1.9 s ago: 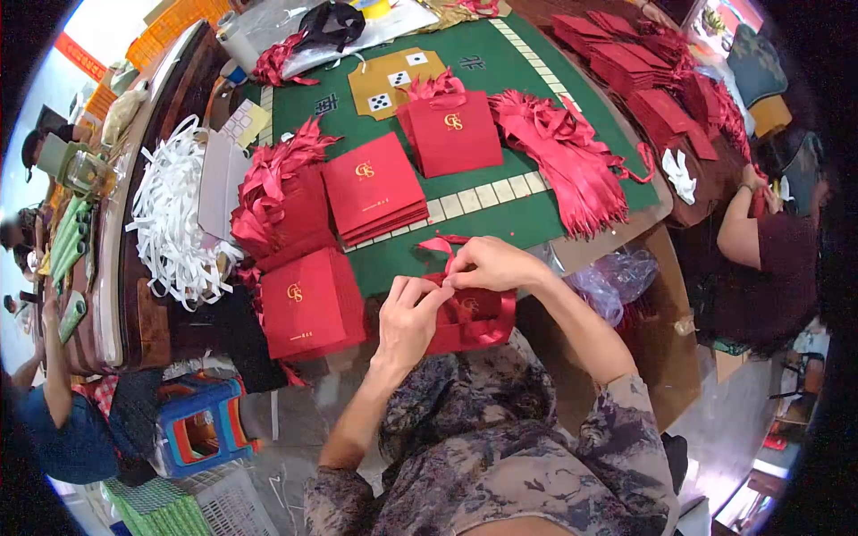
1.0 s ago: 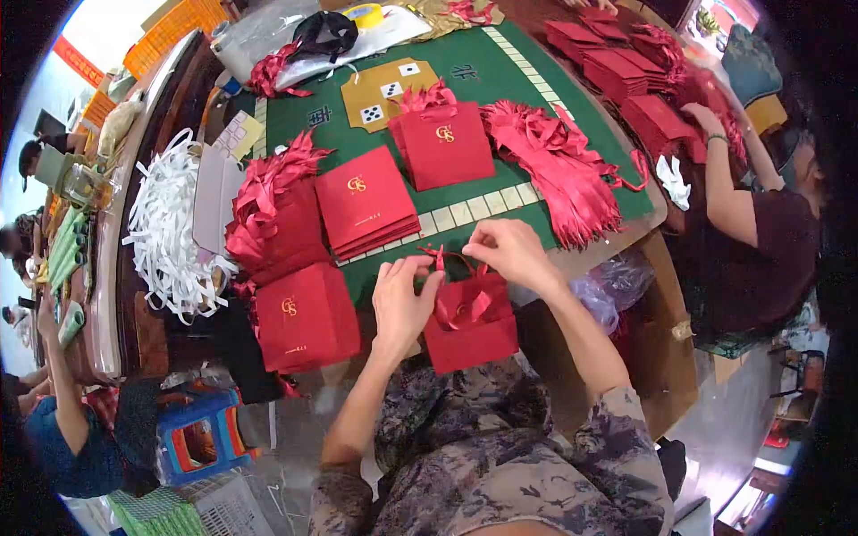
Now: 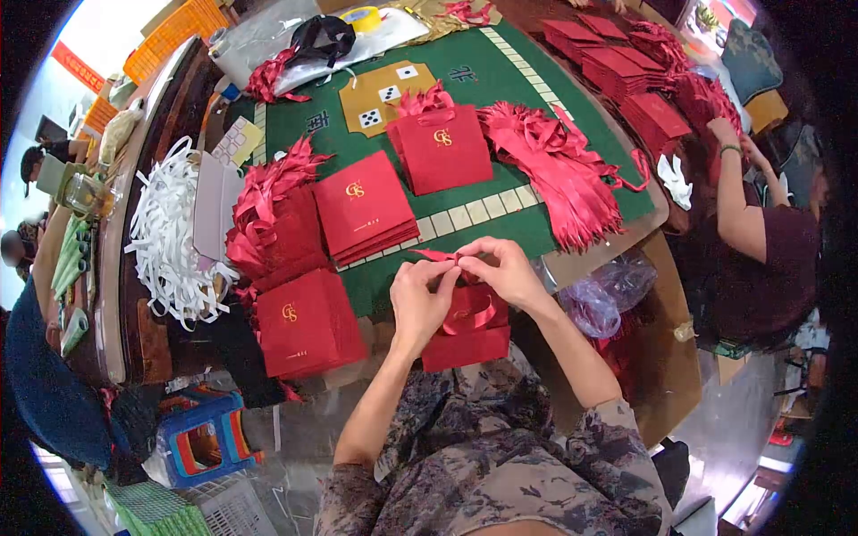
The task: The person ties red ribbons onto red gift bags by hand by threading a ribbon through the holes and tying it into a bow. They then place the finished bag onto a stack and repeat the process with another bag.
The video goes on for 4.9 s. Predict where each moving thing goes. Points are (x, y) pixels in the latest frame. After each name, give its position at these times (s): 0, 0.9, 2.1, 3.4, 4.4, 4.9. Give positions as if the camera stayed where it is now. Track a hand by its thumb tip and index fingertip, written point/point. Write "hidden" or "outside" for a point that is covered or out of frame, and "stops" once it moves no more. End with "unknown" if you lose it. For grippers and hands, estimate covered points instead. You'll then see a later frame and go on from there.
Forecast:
red gift bag with gold logo: (466, 331) (465, 312) (453, 151) stops
red gift bag with gold logo: (363, 201) (363, 201) (362, 199) (447, 307) (437, 300) (451, 308)
red satin ribbon: (472, 319) (472, 235) (447, 117) stops
left hand: (453, 269)/(450, 262) (453, 332)/(435, 292) (389, 257)/(372, 223) (431, 310)/(414, 276) (476, 325)/(473, 310) (446, 285)/(432, 259)
right hand: (461, 261)/(459, 258) (478, 194)/(477, 198) (445, 181)/(455, 169) (561, 252)/(568, 248) (478, 327)/(476, 312) (475, 277)/(475, 271)

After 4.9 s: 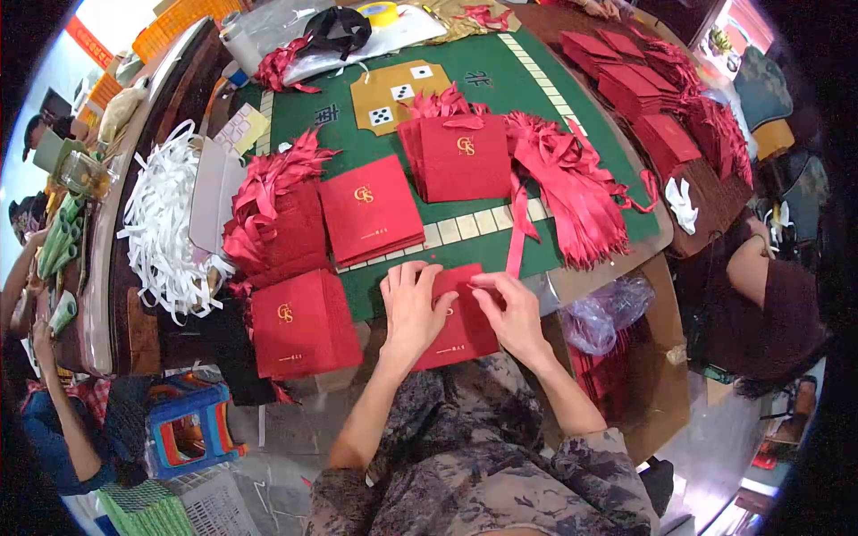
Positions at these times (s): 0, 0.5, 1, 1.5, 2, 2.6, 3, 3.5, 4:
red gift bag with gold logo: (453, 319) (460, 320) (457, 322) (456, 324) (456, 327) (444, 330) (450, 339) (434, 325) (413, 314)
red satin ribbon: (516, 252) (516, 251) (516, 252) (515, 252) (518, 252) (515, 258) (472, 310) (470, 280) (455, 300)
left hand: (449, 295)/(437, 268) (454, 297)/(452, 283) (446, 296)/(448, 283) (446, 297)/(447, 289) (451, 299)/(449, 286) (458, 306)/(463, 303) (458, 311)/(450, 303) (426, 286)/(413, 275) (423, 320)/(434, 313)
right hand: (480, 290)/(480, 283) (470, 288)/(475, 281) (467, 289)/(473, 284) (465, 291)/(471, 284) (465, 296)/(470, 287) (470, 298)/(474, 297) (462, 255)/(468, 255) (512, 259)/(528, 261) (435, 357)/(440, 345)

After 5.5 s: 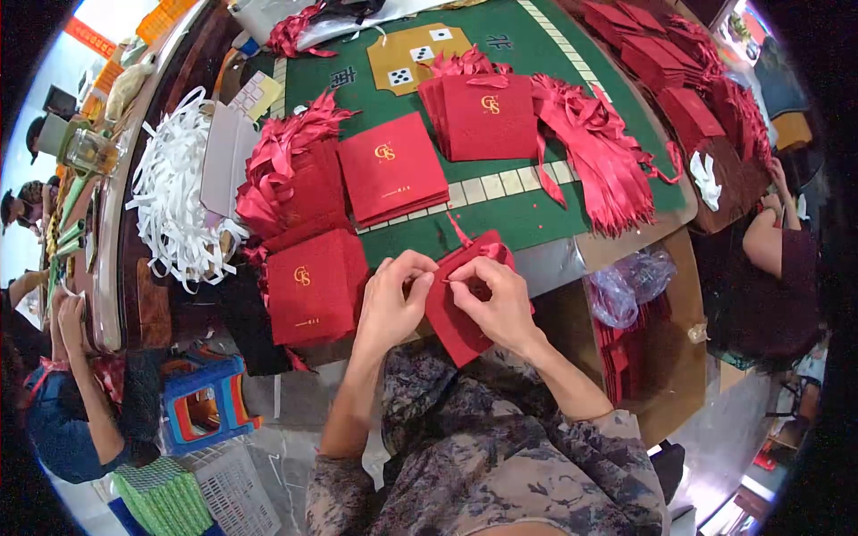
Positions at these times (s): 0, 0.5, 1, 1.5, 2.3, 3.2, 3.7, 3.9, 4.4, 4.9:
red gift bag with gold logo: (465, 306) (481, 277) (475, 292) (480, 300) (483, 306) (485, 285) (464, 294) (418, 286) (462, 301) (482, 313)
red satin ribbon: (496, 252) (508, 253) (476, 233) (489, 314) (488, 296) (501, 284) (498, 205) (451, 224) (491, 224) (483, 224)
left hand: (427, 276)/(428, 267) (435, 279)/(436, 270) (442, 288)/(443, 273) (452, 289)/(460, 279) (459, 246)/(442, 241) (464, 255)/(444, 224) (449, 326)/(433, 277) (408, 322)/(382, 281) (495, 354)/(501, 312) (486, 291)/(482, 257)
right hand: (455, 286)/(459, 277) (452, 284)/(458, 277) (464, 273)/(471, 262) (467, 272)/(467, 270) (472, 229)/(483, 223) (495, 211)/(496, 212) (525, 170)/(519, 171) (564, 179)/(567, 172) (551, 236)/(559, 231) (531, 275)/(531, 266)

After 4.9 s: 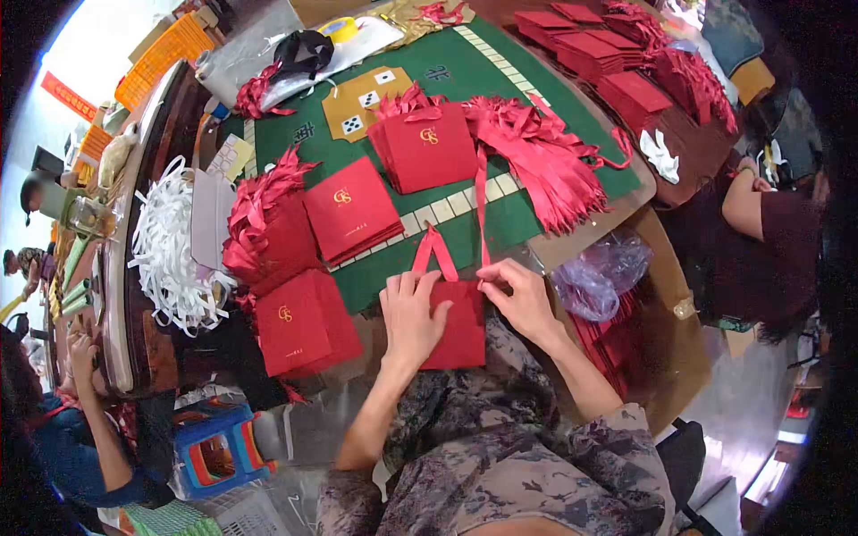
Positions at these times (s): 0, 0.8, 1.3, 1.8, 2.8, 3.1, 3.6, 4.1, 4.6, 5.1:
red gift bag with gold logo: (446, 326) (442, 325) (447, 325) (448, 325) (439, 320) (444, 315) (434, 307) (421, 304) (412, 300) (424, 303)
red satin ribbon: (433, 245) (419, 255) (422, 255) (422, 257) (430, 257) (425, 249) (407, 239) (397, 246) stops
red satin ribbon: (481, 208) (480, 220) (485, 219) (487, 210) (489, 213) (488, 215) (467, 259) (442, 276) (439, 276) (445, 271)
left hand: (447, 306)/(436, 274) (435, 299)/(430, 283) (438, 299)/(437, 285) (441, 300)/(439, 289) (443, 312)/(453, 304) (439, 299)/(446, 292) (415, 276)/(408, 265) (430, 305)/(424, 293) (413, 328)/(415, 319) (385, 302)/(378, 284)
right hand: (484, 284)/(483, 275) (456, 295)/(458, 289) (455, 292)/(460, 287) (458, 285)/(462, 276) (461, 293)/(457, 290) (444, 279)/(450, 276) (489, 212)/(506, 209) (461, 295)/(465, 288) (416, 325)/(415, 313) (415, 297)/(415, 289)

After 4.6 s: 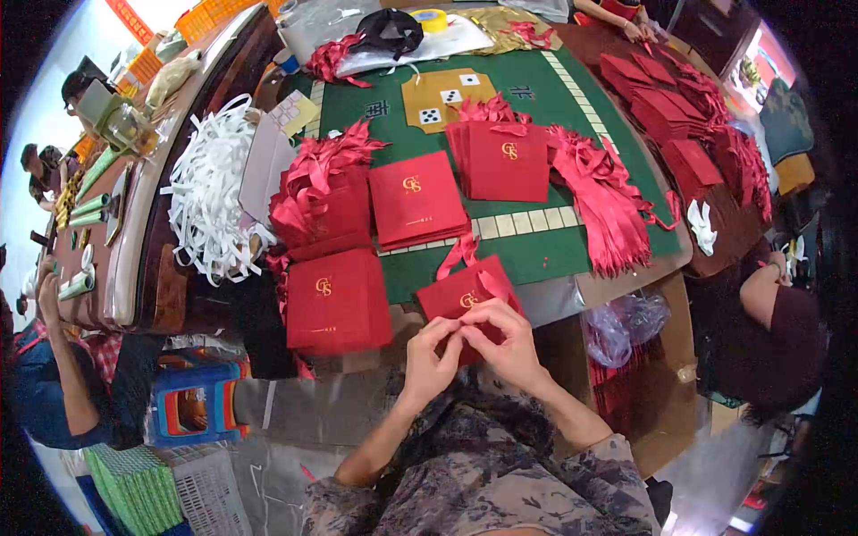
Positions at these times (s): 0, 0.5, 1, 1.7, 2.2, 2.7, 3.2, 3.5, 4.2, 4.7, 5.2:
red gift bag with gold logo: (469, 306) (474, 311) (482, 317) (490, 320) (489, 321) (492, 331) (493, 326) (492, 329) (493, 328) (490, 328) (499, 311)
red satin ribbon: (461, 251) (462, 250) (466, 253) (471, 250) (476, 248) (492, 250) (480, 253) (500, 251) (497, 241) (505, 246) (506, 242)
red satin ribbon: (497, 288) (501, 285) (516, 294) (522, 295) (534, 291) (508, 324) (506, 299) (506, 308) (507, 325) (509, 337) (523, 272)
left hand: (458, 332)/(460, 325) (433, 300)/(431, 281) (440, 300)/(437, 295) (446, 303)/(444, 297) (450, 307)/(452, 299) (469, 316)/(474, 312) (465, 299)/(465, 290) (461, 289)/(459, 279) (482, 272)/(474, 268) (491, 281)/(490, 277) (494, 318)/(484, 279)
right hand: (466, 331)/(468, 319) (465, 303)/(468, 295) (468, 309)/(472, 301) (466, 312)/(468, 304) (467, 306)/(475, 296) (480, 307)/(482, 304) (476, 262)/(477, 269) (504, 241)/(505, 248) (500, 268)/(500, 264) (501, 274)/(492, 269) (524, 242)/(519, 242)

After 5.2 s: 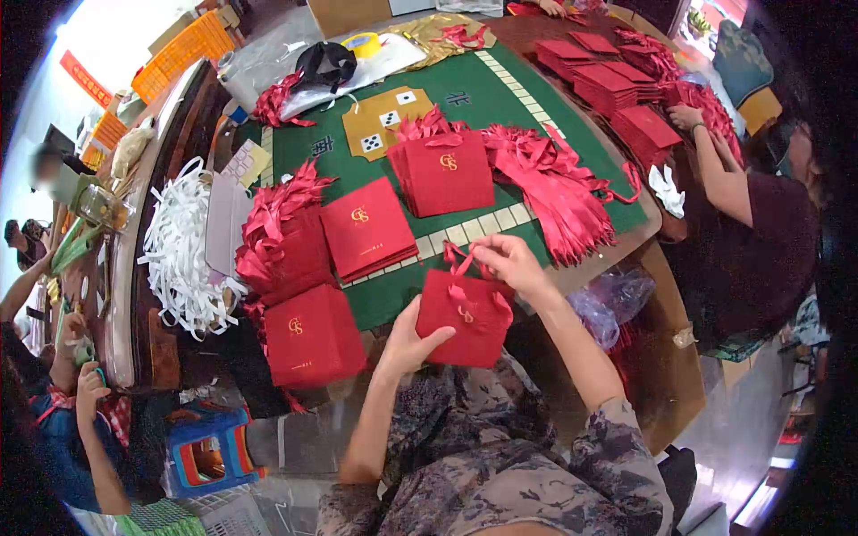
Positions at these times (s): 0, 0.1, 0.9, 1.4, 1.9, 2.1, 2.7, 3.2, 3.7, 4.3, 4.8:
red gift bag with gold logo: (464, 320) (466, 329) (452, 190) (450, 179) stops
red gift bag with gold logo: (367, 226) (367, 226) (367, 226) (365, 225) (380, 257) (409, 273) (434, 313) (428, 311) (428, 311) (439, 315) (446, 344)
red satin ribbon: (480, 279) (483, 267) (457, 155) (446, 146) stops
left hand: (455, 329)/(442, 293) (456, 338)/(444, 299) (425, 236)/(402, 214) (399, 286)/(367, 253) (414, 316)/(389, 284) (424, 320)/(405, 288) (439, 368)/(428, 336) (463, 331)/(469, 316) (470, 339)/(475, 325) (435, 296)/(421, 274) (442, 326)/(436, 310)
right hand: (473, 250)/(469, 251) (479, 232)/(475, 232) (498, 191)/(499, 173) (482, 178)/(491, 157) (426, 283)/(415, 259) (455, 309)/(444, 287) (556, 265)/(562, 263) (485, 333)/(487, 327) (471, 336)/(481, 331) (461, 309)/(460, 300) (461, 313)/(462, 305)

